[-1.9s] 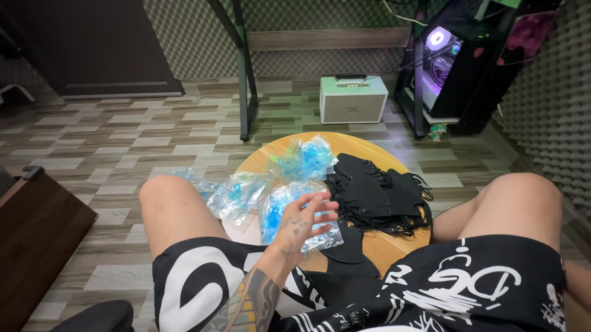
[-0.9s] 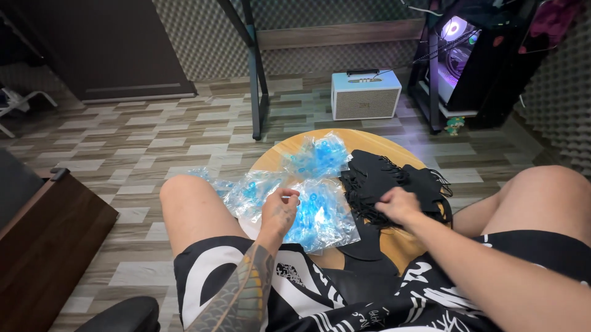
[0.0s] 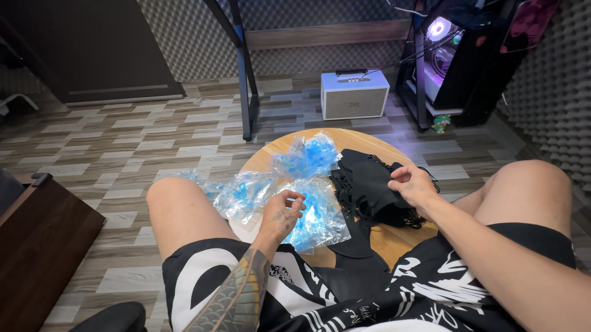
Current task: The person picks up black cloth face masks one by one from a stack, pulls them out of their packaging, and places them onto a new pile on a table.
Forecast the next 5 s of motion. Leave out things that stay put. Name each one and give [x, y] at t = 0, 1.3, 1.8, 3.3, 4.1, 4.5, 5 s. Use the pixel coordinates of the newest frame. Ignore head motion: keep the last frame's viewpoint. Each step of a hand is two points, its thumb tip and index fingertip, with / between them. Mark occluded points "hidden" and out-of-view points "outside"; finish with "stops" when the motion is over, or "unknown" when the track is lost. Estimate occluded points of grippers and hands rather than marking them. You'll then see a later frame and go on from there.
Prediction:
black cloth face mask: [369, 183] [307, 190] [309, 191] [313, 188] hidden hidden hidden
black cloth face mask: hidden hidden [389, 225] [369, 170] [325, 192] [314, 188] [317, 189]
left hand: [300, 202]/[305, 200] [313, 183]/[304, 185] [314, 186]/[310, 190] [313, 186]/[318, 196] [319, 189]/[323, 201] [309, 183]/[312, 193] [310, 185]/[319, 194]
right hand: [390, 185]/[391, 177] [372, 242]/[377, 241] [361, 262]/[360, 244] [389, 161]/[386, 158] [348, 184]/[348, 184] [366, 245]/[368, 244] [356, 269]/[364, 249]

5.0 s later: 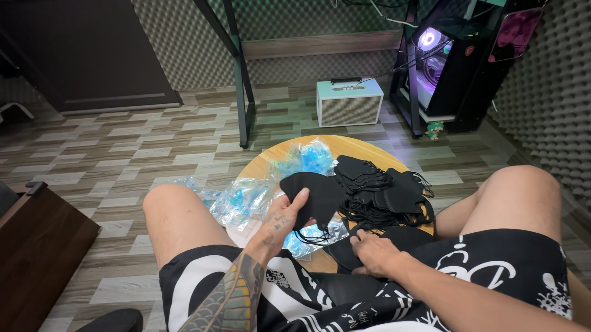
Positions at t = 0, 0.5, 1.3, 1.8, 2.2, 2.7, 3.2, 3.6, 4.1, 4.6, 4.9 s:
black cloth face mask: [345, 252] [350, 248] [325, 199] [321, 199] [319, 198] [308, 192] stops
black cloth face mask: hidden hidden [345, 252] [345, 252] [345, 252] [345, 252] [345, 252] [345, 252] [342, 245] [372, 210] [360, 176]
left hand: [307, 189]/[316, 198] [311, 188]/[316, 200] [306, 186]/[309, 192] [320, 185]/[320, 192] [321, 191]/[322, 196] [305, 189]/[313, 195] [307, 189]/[315, 194] [307, 189]/[315, 194] [306, 189]/[314, 192] [310, 185]/[315, 190] [309, 185]/[313, 189]
right hand: [354, 273]/[360, 253] [369, 246]/[367, 243] [348, 192]/[348, 187] [337, 189]/[343, 185] [331, 183]/[327, 184] [362, 251]/[362, 251] [354, 265]/[356, 250] [357, 263]/[356, 250] [363, 251]/[358, 249] [386, 199]/[385, 196] [374, 163]/[371, 166]

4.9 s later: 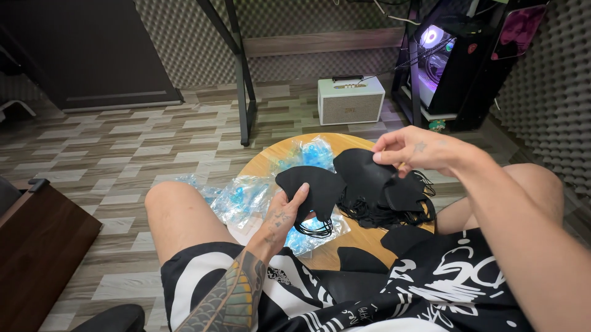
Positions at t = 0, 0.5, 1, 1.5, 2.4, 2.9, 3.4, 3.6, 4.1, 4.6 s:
black cloth face mask: [364, 172] [319, 188] [325, 192] [321, 189] [314, 190] [318, 191] hidden hidden hidden hidden
black cloth face mask: [360, 260] [360, 260] [360, 260] [360, 260] [364, 239] [385, 181] [328, 191] [328, 191] [331, 180] [320, 186]
left hand: [311, 182]/[315, 186] [322, 193]/[325, 194] [301, 164]/[326, 188] [321, 184]/[321, 195] [317, 186]/[319, 193] [318, 185]/[319, 194] [324, 185]/[328, 198] [326, 178]/[335, 192] [333, 172]/[335, 184] [318, 181]/[321, 187]
right hand: [376, 160]/[373, 163] [336, 178]/[335, 175] [339, 185]/[335, 175] [362, 231]/[365, 229] [375, 247]/[380, 234] [393, 169]/[398, 166] [339, 182]/[340, 176] [338, 185]/[339, 171] [340, 173]/[335, 165] [380, 224]/[382, 222]

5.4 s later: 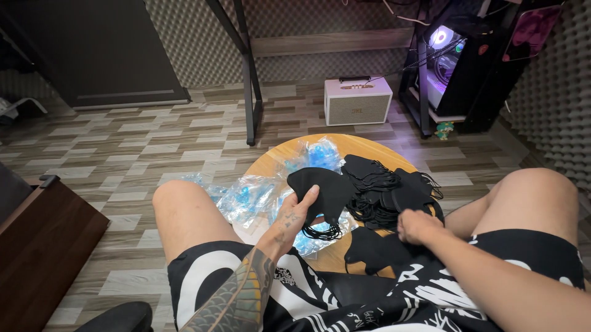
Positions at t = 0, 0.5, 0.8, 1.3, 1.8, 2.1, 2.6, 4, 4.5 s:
black cloth face mask: [399, 247] [383, 172] [338, 192] [341, 195] [343, 193] [336, 191] [324, 189] hidden hidden
black cloth face mask: [368, 250] [368, 250] [368, 250] [368, 250] [368, 250] [368, 250] [368, 250] [338, 179] [336, 178]
left hand: [321, 184]/[324, 191] [320, 183]/[325, 192] [326, 183]/[333, 192] [305, 165]/[342, 185] [333, 186]/[335, 195] [325, 185]/[327, 192] [324, 184]/[324, 192] [344, 167]/[349, 182] [344, 165]/[344, 177]
right hand: [400, 236]/[401, 233] [385, 152]/[383, 150] [336, 176]/[336, 171] [336, 180]/[337, 171] [350, 162]/[346, 164] [375, 231]/[378, 230] [378, 258]/[391, 236] [356, 171]/[353, 156] [352, 165]/[347, 153]

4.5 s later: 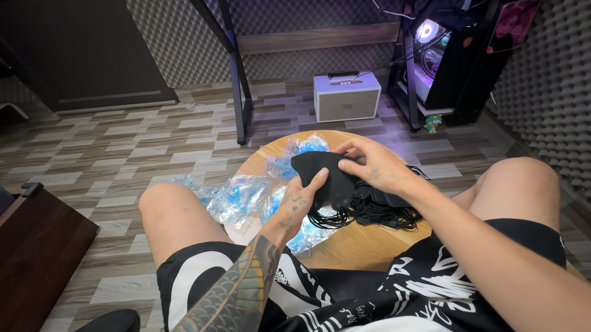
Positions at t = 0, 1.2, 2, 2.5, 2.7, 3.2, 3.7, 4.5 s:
black cloth face mask: [323, 176] [311, 166] [313, 170] [311, 173] [310, 173] [322, 159] hidden hidden
black cloth face mask: hidden hidden [381, 241] [377, 218] [381, 198] [369, 170] [339, 165] [333, 161]
left hand: [331, 163]/[333, 175] [318, 157]/[317, 165] [319, 162]/[317, 170] [315, 164]/[313, 174] [315, 164]/[314, 172] [326, 153]/[323, 159] [338, 157]/[340, 161] [341, 151]/[337, 161]
right hand: [340, 161]/[335, 150] [375, 229]/[382, 210] [379, 232]/[384, 221] [380, 201]/[383, 198] [385, 181]/[386, 181] [366, 145]/[367, 141] [340, 143]/[342, 142] [358, 126]/[347, 127]

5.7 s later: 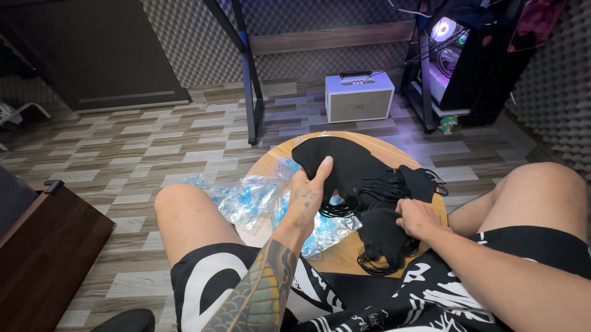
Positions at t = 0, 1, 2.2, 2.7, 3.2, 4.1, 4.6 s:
black cloth face mask: [383, 231] [368, 154] [349, 152] [346, 147] [345, 147] [334, 149] hidden
black cloth face mask: hidden [386, 241] [386, 241] [386, 241] [387, 235] [419, 156] [364, 154]
left hand: [335, 153]/[330, 158] [351, 142]/[350, 145] [349, 143]/[343, 145] [348, 140]/[339, 141] [346, 140]/[339, 141] [332, 143]/[336, 147] [362, 145]/[363, 145]
right hand: [397, 222]/[399, 217] [357, 127]/[353, 131] [391, 149]/[384, 164] [391, 241]/[399, 220] [400, 221]/[400, 217] [396, 127]/[394, 142] [343, 122]/[341, 116]

